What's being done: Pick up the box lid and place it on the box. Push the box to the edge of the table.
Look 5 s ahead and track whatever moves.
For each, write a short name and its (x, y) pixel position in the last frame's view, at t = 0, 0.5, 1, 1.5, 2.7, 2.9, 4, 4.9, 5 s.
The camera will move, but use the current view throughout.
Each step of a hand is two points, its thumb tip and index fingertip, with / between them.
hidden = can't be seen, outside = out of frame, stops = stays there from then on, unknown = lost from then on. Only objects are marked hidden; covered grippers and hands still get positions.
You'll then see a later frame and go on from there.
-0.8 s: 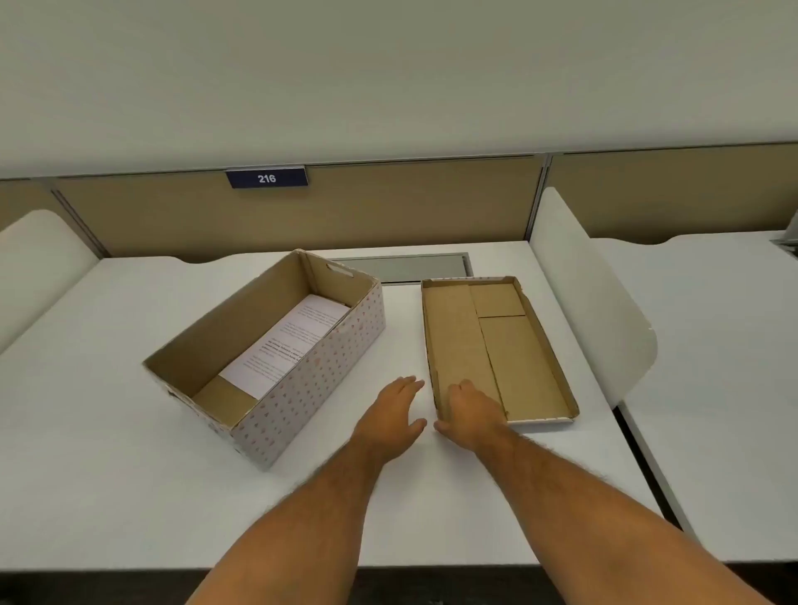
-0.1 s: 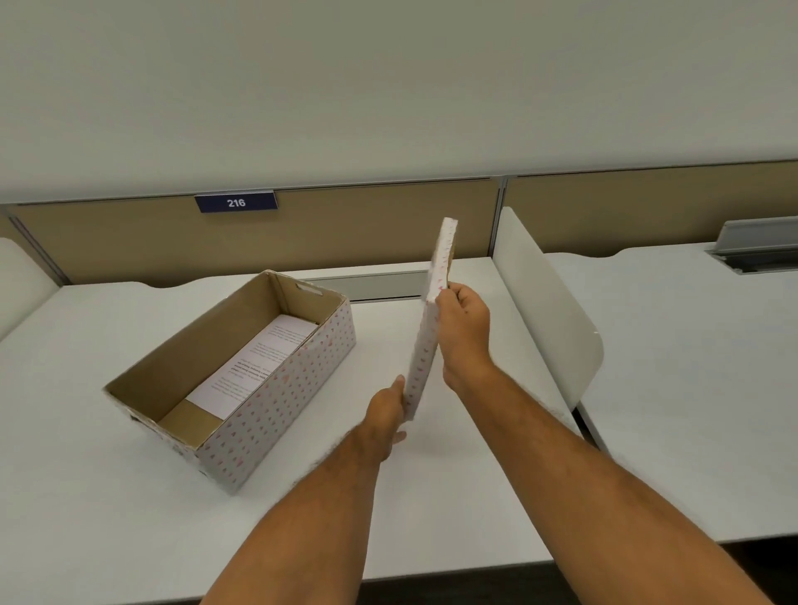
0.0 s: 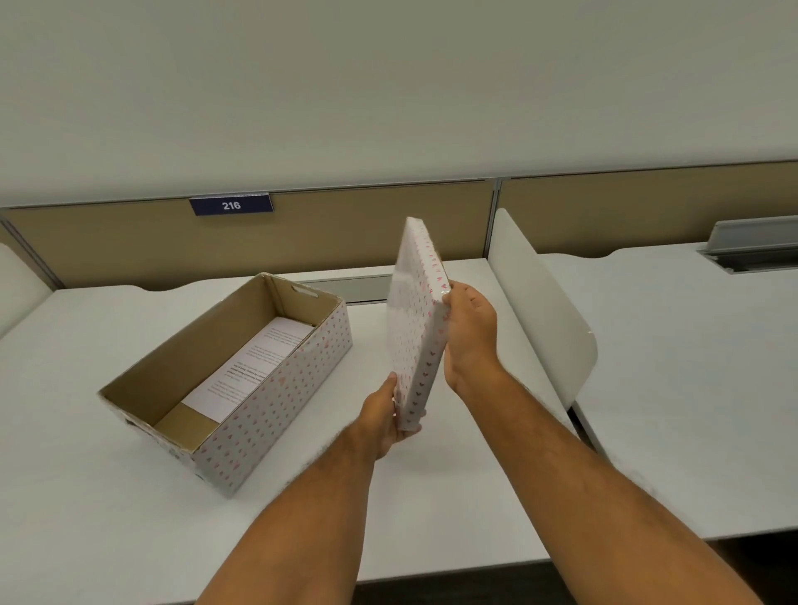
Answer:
heart-patterned box lid: (415, 322) (393, 298) (239, 330) (220, 346) (236, 357) (238, 357) (218, 353) (86, 330) (56, 322)
heart-patterned cardboard box: (233, 380) (233, 380) (233, 380) (233, 380) (233, 380) (233, 380) (134, 425) hidden hidden
left hand: (397, 379)/(413, 393) (324, 326)/(328, 341) (169, 325)/(156, 322) (162, 339)/(161, 335) (216, 333)/(208, 307) (213, 331)/(205, 309) (181, 330)/(193, 339) (23, 333)/(41, 335) outside/(12, 332)
right hand: (448, 291)/(433, 288) (432, 314)/(436, 317) (259, 378)/(274, 399) (226, 384)/(242, 401) (269, 358)/(306, 331) (270, 359)/(307, 332) (227, 370)/(271, 349) (112, 339)/(152, 319) (87, 332)/(129, 312)

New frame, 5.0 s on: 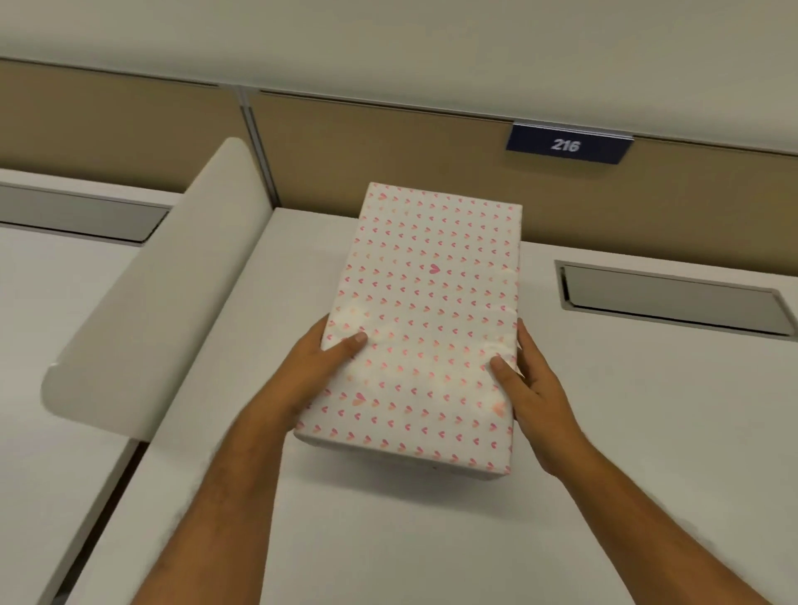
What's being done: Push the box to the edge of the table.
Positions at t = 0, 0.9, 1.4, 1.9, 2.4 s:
heart-patterned box lid: (424, 324) (300, 265) (287, 253) (271, 221) (273, 224)
heart-patterned cardboard box: hidden (295, 380) (305, 371) (278, 327) (289, 331)
left hand: (365, 331)/(349, 318) (247, 285)/(207, 255) (285, 349)/(252, 309) (252, 296)/(229, 264) (262, 299)/(226, 263)
right hand: (486, 359)/(506, 323) (327, 317)/(360, 272) (311, 357)/(357, 288) (283, 312)/(326, 254) (312, 330)/(348, 270)

